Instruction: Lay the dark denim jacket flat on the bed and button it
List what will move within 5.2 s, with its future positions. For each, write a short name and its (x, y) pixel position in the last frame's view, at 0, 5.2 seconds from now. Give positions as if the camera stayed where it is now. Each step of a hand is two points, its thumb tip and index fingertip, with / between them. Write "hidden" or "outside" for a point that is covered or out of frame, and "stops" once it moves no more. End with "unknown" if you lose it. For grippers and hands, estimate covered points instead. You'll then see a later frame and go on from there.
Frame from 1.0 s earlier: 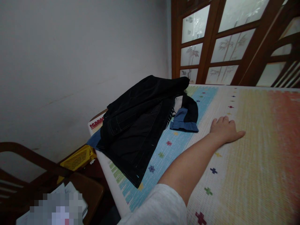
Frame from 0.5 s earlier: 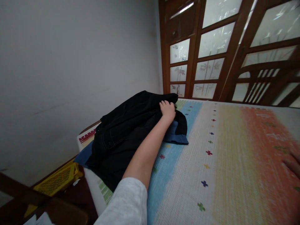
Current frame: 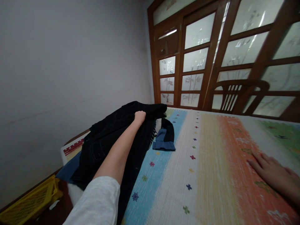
dark denim jacket: (120, 137) outside
left hand: (147, 116)/(144, 116) (174, 147)/(169, 152)

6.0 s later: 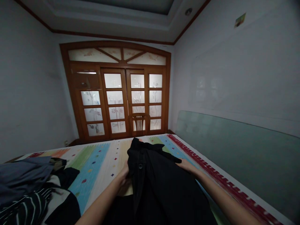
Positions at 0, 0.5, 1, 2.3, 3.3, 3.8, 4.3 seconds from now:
dark denim jacket: (159, 184) (176, 189) (154, 168) (155, 179) hidden (154, 188) (155, 188)
right hand: (174, 161)/(171, 159) (213, 141)/(211, 138) (211, 101)/(213, 100) outside unknown

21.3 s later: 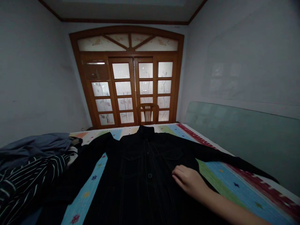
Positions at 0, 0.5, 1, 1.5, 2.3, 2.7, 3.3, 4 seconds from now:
dark denim jacket: (148, 178) (144, 177) (143, 163) (149, 156) (148, 159) stops
right hand: (175, 174)/(172, 175) (152, 152)/(150, 150) (151, 134)/(152, 133) (151, 140)/(148, 142) (150, 140)/(148, 140) (150, 139)/(147, 139) (147, 140)/(146, 141) (147, 141)/(146, 141)

